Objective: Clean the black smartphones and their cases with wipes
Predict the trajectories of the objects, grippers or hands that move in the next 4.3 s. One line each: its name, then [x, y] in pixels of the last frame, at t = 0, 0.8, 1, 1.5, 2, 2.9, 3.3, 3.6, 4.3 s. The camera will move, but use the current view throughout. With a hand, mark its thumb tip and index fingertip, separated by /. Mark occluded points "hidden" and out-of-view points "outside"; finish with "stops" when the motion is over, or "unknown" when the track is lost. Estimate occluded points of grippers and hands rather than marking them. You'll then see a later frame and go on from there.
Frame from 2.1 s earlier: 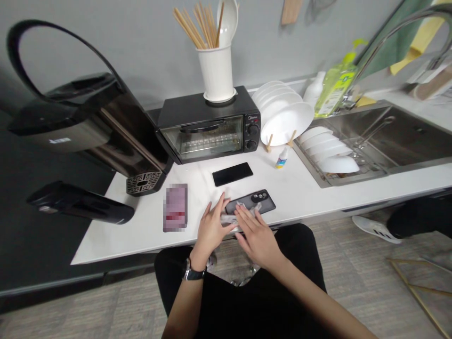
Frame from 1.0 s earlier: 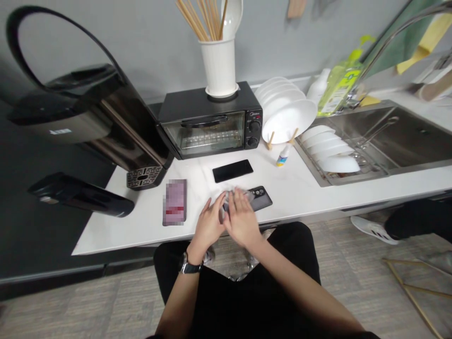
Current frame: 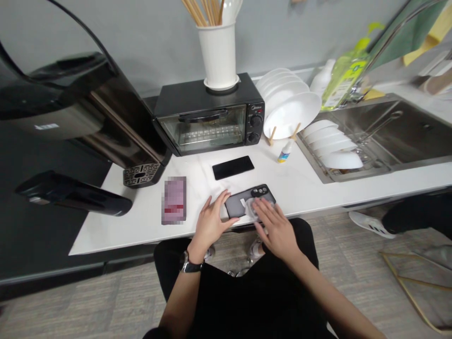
thin grayish-white wipe: [256, 208] [275, 192] [255, 194] [234, 195] [257, 193] [242, 202] [262, 190] [240, 198] [246, 207]
right hand: [257, 223]/[253, 203] [260, 211]/[261, 190] [233, 209]/[226, 191] [228, 214]/[231, 194] [249, 208]/[257, 184] [220, 237]/[220, 209] [231, 209]/[241, 185] [234, 221]/[236, 196] [254, 228]/[254, 204]

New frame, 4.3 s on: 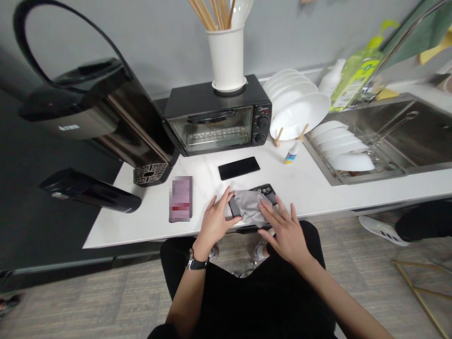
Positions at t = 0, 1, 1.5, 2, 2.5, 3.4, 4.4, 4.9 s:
translucent gray phone case with black rim: [253, 202] [252, 200] [254, 193] [257, 193] [251, 173] [247, 174] stops
black smartphone with gray back and white sticker: [239, 169] [239, 169] [239, 169] [240, 169] [233, 176] [258, 201] [254, 202] [254, 203]
thin grayish-white wipe: [251, 207] [263, 189] [282, 206] hidden hidden [284, 189] [255, 192] [275, 197]
left hand: [236, 216]/[230, 187] [239, 215]/[233, 189] [235, 196]/[232, 204] [236, 179]/[237, 166] [224, 184]/[224, 189] [249, 218]/[247, 195] [240, 220]/[233, 188] [242, 222]/[233, 187]
right hand: [259, 229]/[259, 204] [240, 212]/[248, 188] [292, 201]/[280, 191] [263, 203]/[257, 192] [264, 183]/[253, 174] [278, 192]/[283, 177] [245, 212]/[245, 190] [266, 213]/[270, 190]

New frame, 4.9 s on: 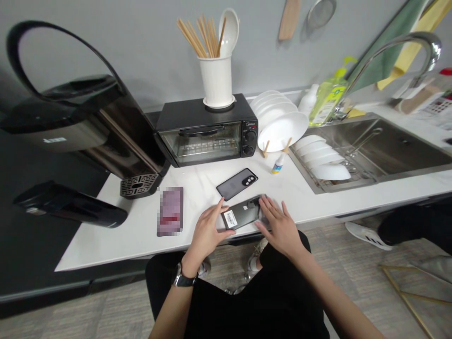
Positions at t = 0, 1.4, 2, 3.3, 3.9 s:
thin grayish-white wipe: [264, 207] [254, 209] [257, 211] [261, 210] [271, 209]
left hand: [233, 233]/[224, 197] [230, 229]/[225, 202] [231, 229]/[225, 201] [233, 229]/[226, 200] [234, 230]/[230, 205]
right hand: [257, 223]/[259, 200] [245, 219]/[253, 196] [251, 220]/[255, 199] [254, 219]/[260, 198] [257, 221]/[256, 203]

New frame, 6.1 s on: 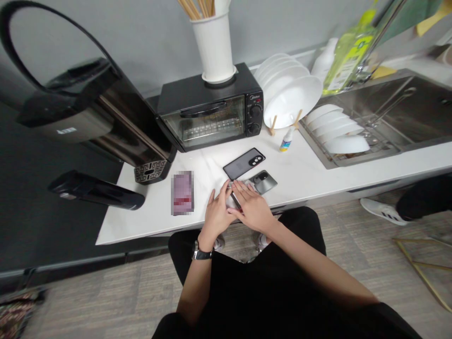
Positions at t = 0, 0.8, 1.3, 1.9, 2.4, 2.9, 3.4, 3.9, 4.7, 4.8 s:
thin grayish-white wipe: [239, 193] [251, 201] [243, 197] [246, 197] [245, 190] [260, 185] [269, 184] [247, 201] [244, 189] [245, 187]
left hand: [238, 209]/[230, 182] [238, 208]/[238, 186] [236, 209]/[234, 185] [238, 209]/[235, 185] [236, 208]/[235, 186] [245, 209]/[243, 189] [245, 208]/[243, 188] [243, 208]/[243, 190] [244, 206]/[241, 186] [242, 202]/[238, 182]
right hand: [229, 210]/[232, 187] [250, 220]/[244, 201] [230, 223]/[230, 199] [238, 220]/[233, 200] [235, 207]/[232, 187] [254, 203]/[249, 184] [257, 204]/[257, 182] [250, 216]/[246, 194] [243, 207]/[237, 187] [241, 208]/[235, 186]

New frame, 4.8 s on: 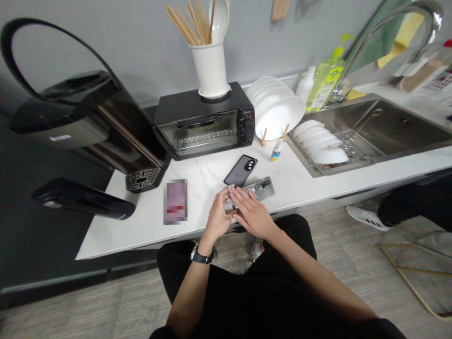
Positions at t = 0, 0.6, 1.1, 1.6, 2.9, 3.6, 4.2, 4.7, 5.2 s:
thin grayish-white wipe: [237, 195] [255, 186] [250, 182] hidden hidden hidden hidden hidden hidden
left hand: [235, 210]/[231, 190] [234, 206]/[234, 204] [237, 205]/[236, 208] [237, 206]/[234, 212] [232, 205]/[231, 213] [227, 209]/[230, 215] [228, 209]/[231, 215] [227, 207]/[231, 215] [235, 203]/[233, 209]
right hand: [233, 216]/[228, 194] [240, 200]/[239, 190] [250, 184]/[248, 188] [253, 182]/[253, 187] [234, 192]/[237, 194] [215, 220]/[215, 203] [220, 215]/[214, 199] [222, 201]/[227, 204] [252, 179]/[256, 189]

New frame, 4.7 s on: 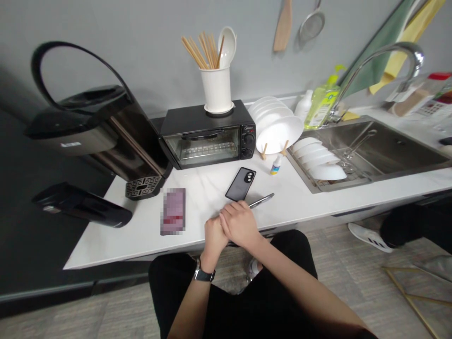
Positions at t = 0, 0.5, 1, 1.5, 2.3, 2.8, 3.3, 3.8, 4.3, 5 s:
left hand: [226, 219]/[230, 228] [234, 216]/[232, 222] [235, 215]/[230, 225] [229, 219]/[232, 224] [232, 217]/[230, 226] [224, 222]/[228, 228] [225, 219]/[228, 227] [231, 216]/[230, 226] [235, 215]/[230, 226] [228, 218]/[233, 221]
right hand: [222, 213]/[227, 217] [253, 192]/[257, 203] [261, 189]/[263, 197] [228, 216]/[234, 215] [246, 209]/[246, 202] [223, 227]/[221, 215] [220, 217]/[223, 215] [240, 198]/[244, 205] [263, 189]/[264, 198] [231, 212]/[237, 217]

